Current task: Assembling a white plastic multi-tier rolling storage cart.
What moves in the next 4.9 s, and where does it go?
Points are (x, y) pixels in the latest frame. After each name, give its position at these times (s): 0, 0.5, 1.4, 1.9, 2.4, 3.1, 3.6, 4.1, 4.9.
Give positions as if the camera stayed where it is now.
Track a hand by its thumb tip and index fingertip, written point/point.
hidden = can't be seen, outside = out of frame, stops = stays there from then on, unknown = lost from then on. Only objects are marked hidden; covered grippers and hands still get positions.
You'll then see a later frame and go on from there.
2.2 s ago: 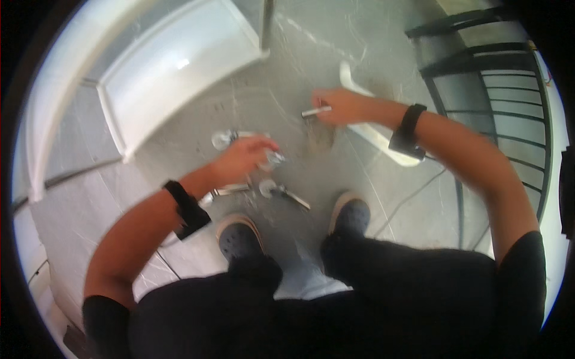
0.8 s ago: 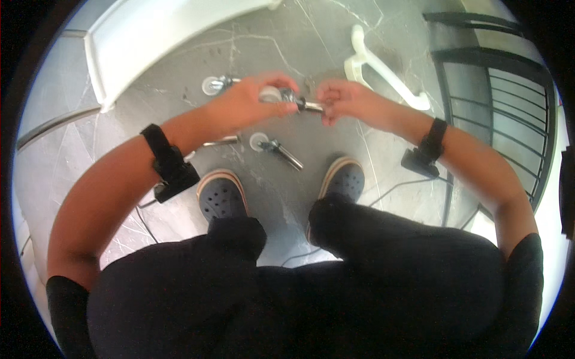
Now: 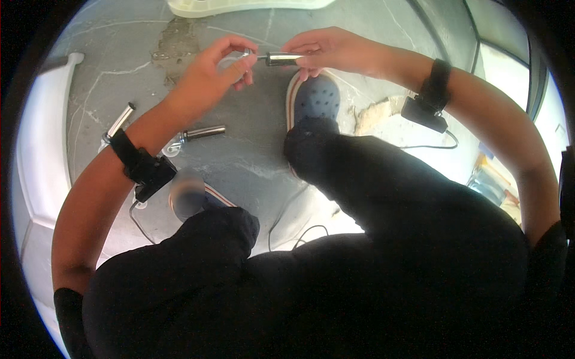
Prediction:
white swivel caster wheel: (237, 65) (222, 83) (183, 98) (167, 93) (147, 98) (141, 95) (134, 76) (133, 78) (124, 83)
short chrome tube: (287, 60) (272, 67) (236, 67) (214, 58) (198, 52) (200, 47) (180, 31) (188, 28) (166, 27)
left hand: (251, 60)/(254, 54) (234, 77)/(237, 68) (197, 87)/(202, 79) (183, 87)/(179, 77) (157, 85)/(162, 73) (161, 94)/(152, 74) (152, 73)/(145, 57) (151, 72)/(142, 58) (142, 76)/(133, 62)
right hand: (295, 66)/(281, 57) (277, 69)/(260, 63) (243, 72)/(229, 63) (215, 62)/(209, 57) (204, 59)/(190, 49) (181, 47)/(188, 53) (177, 37)/(174, 30) (163, 26)/(188, 34) (156, 28)/(165, 25)

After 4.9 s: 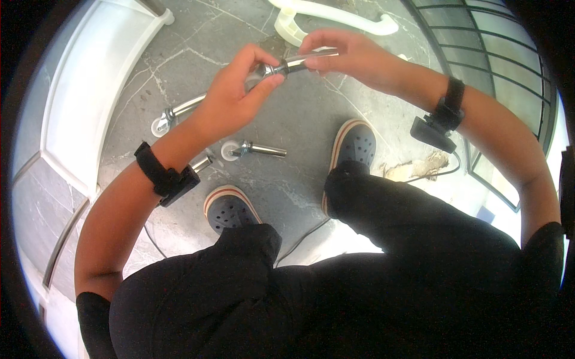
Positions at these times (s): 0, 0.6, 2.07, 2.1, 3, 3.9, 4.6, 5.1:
right hand: (308, 59)/(302, 57) (317, 52)/(306, 53) (311, 51)/(311, 58) (310, 51)/(312, 60) (300, 61)/(303, 57) (303, 71)/(307, 62) (307, 55)/(310, 56) (301, 57)/(302, 54)

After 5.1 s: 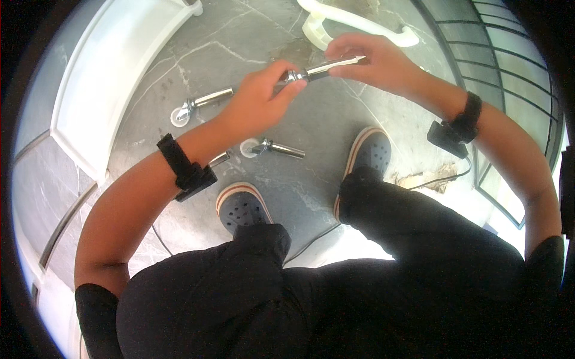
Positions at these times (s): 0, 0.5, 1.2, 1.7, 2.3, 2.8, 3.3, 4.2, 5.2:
white swivel caster wheel: (284, 80) (284, 75) (285, 79) (292, 80) (318, 75) (298, 75) (274, 77) (282, 55) (281, 54)
short chrome tube: (332, 67) (327, 65) (329, 70) (335, 74) (360, 70) (341, 68) (316, 68) (321, 39) (317, 42)
left hand: (301, 85)/(296, 77) (302, 80)/(296, 73) (305, 84)/(300, 74) (310, 86)/(305, 75) (328, 90)/(316, 81) (337, 93)/(319, 90) (291, 96)/(285, 92) (296, 59)/(293, 54) (297, 53)/(292, 49)
right hand: (328, 61)/(327, 58) (332, 66)/(329, 56) (330, 69)/(332, 68) (334, 69)/(330, 65) (359, 80)/(349, 61) unknown

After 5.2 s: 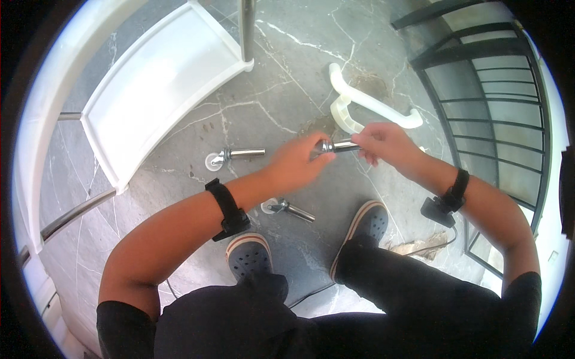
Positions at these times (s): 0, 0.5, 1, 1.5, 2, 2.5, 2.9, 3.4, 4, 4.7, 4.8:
white swivel caster wheel: (318, 149) (315, 147) (315, 151) (313, 151) (318, 159) (314, 126) (311, 103) (302, 101) (301, 120) stops
short chrome tube: (349, 144) (349, 136) (349, 139) (345, 145) (342, 127) (344, 103) (278, 86) (276, 83) (277, 99) (277, 86) (280, 83)
white multi-tier cart frame: (121, 81) (121, 81) (121, 81) (121, 81) (121, 81) (121, 81) (121, 81) (92, 59) hidden hidden hidden
left hand: (332, 152)/(326, 145) (331, 152)/(331, 147) (327, 154)/(324, 145) (329, 161)/(321, 144) (329, 149)/(329, 144) (294, 97)/(283, 78) (199, 110)/(192, 83) (183, 118)/(185, 105) (156, 135)/(158, 119) (160, 125)/(166, 97) (162, 120)/(168, 93)
right hand: (355, 143)/(355, 142) (358, 138)/(360, 132) (356, 142)/(358, 133) (354, 139)/(363, 154) (362, 143)/(359, 141) (340, 116)/(332, 99) (282, 101)/(280, 93) (275, 90)/(281, 86) (273, 110)/(275, 108) (262, 93)/(275, 100) (263, 84)/(276, 94)

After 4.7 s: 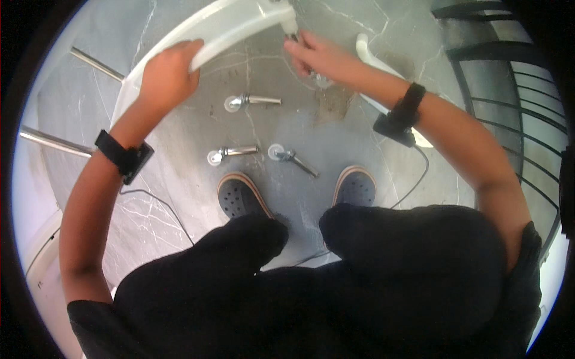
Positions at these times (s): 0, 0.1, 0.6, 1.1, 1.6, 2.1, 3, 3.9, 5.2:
white swivel caster wheel: (322, 79) (321, 78) hidden hidden hidden hidden hidden hidden outside
short chrome tube: (299, 47) (301, 44) (296, 18) (305, 6) outside outside outside outside outside
white multi-tier cart frame: (85, 36) (84, 37) hidden hidden hidden hidden hidden hidden outside
left hand: (191, 67)/(199, 45) (193, 63)/(202, 42) (184, 55)/(195, 37) (189, 57)/(202, 38) (182, 51)/(191, 36) (177, 48)/(188, 30) (181, 41)/(193, 22) (210, 64)/(218, 46) outside
right hand: (284, 50)/(297, 59) (285, 42)/(298, 53) (279, 22)/(287, 37) (281, 22)/(292, 29) (274, 15)/(288, 24) (270, 4)/(281, 17) outside/(288, 10) (327, 27)/(336, 43) outside

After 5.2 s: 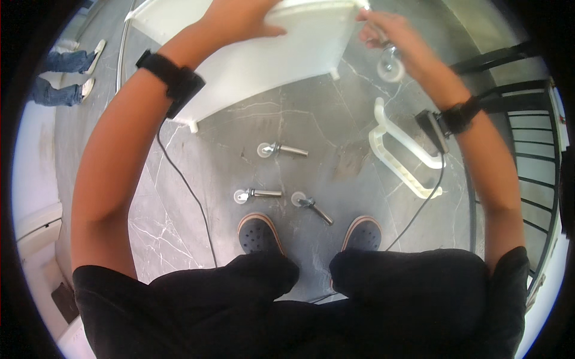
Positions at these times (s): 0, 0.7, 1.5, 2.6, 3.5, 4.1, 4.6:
white swivel caster wheel: (390, 66) (393, 60) (393, 60) (393, 60) (410, 50) (420, 98) (455, 128)
short chrome tube: (377, 32) (369, 3) (369, 3) (369, 3) (367, 5) (424, 15) (460, 34)
white multi-tier cart frame: (234, 22) (224, 33) (224, 33) (224, 33) (225, 38) outside outside
caster wheel with chrome leg attached: (281, 149) (290, 156) (189, 162) (210, 151) (205, 151) (208, 155) (216, 172)
left hand: (272, 21)/(271, 2) (282, 165)/(292, 151) (196, 146)/(195, 153) (210, 137)/(211, 142) (203, 135)/(204, 142) (209, 146)/(208, 155) (220, 166)/(221, 178)
right hand: (365, 15)/(358, 23) (318, 165)/(314, 160) (326, 159)/(312, 147) (236, 9)/outside (238, 18)/(253, 6) (253, 33)/(268, 21) (281, 50)/(297, 30)

